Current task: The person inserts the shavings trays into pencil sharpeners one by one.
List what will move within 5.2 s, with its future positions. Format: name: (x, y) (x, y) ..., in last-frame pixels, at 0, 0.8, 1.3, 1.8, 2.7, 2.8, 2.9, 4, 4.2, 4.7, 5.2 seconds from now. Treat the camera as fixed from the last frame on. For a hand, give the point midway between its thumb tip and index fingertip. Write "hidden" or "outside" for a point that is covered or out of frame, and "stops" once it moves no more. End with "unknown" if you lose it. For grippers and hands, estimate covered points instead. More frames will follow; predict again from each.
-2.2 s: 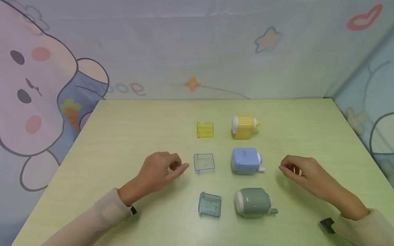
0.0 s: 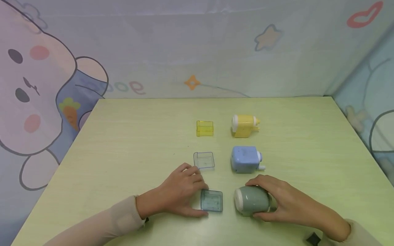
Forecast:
translucent green shavings tray: (212, 201) (218, 202) (221, 202) (224, 202) (227, 201) (227, 201) (227, 201) (231, 201) stops
left hand: (211, 196) (217, 197) (219, 197) (222, 197) (226, 196) (227, 196) (227, 196) (234, 197) unknown

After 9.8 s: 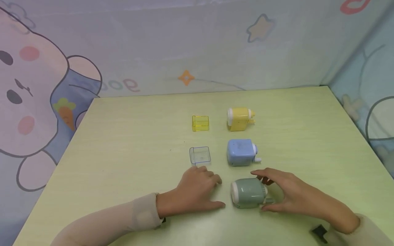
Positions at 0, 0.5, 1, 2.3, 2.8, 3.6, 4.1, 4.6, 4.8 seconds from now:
left hand: (225, 189) (218, 186) (207, 180) (191, 156) (195, 155) (202, 154) stops
right hand: (256, 186) (262, 185) (270, 178) (273, 157) (262, 151) (250, 149) stops

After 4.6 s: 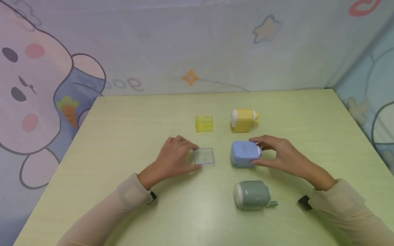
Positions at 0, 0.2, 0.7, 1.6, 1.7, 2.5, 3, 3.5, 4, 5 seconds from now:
clear blue shavings tray: (204, 156) (204, 157) (204, 157) (208, 159) (208, 159) (213, 159) (216, 159) (217, 158) (219, 158) (223, 159)
left hand: (204, 156) (204, 156) (205, 157) (209, 157) (209, 157) (214, 157) (216, 157) (217, 157) (219, 157) (223, 157)

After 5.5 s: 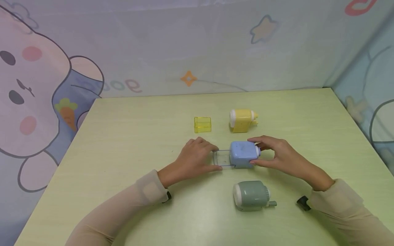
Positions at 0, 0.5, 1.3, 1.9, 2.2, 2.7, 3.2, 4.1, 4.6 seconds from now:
left hand: (223, 157) (224, 156) (226, 156) (227, 156) (228, 156) (229, 156) stops

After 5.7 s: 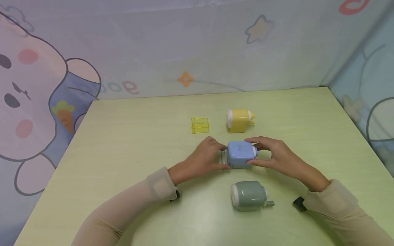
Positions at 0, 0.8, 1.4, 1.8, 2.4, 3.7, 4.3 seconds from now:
left hand: (231, 157) (232, 156) (233, 156) (234, 155) (235, 151) (236, 153) (219, 150)

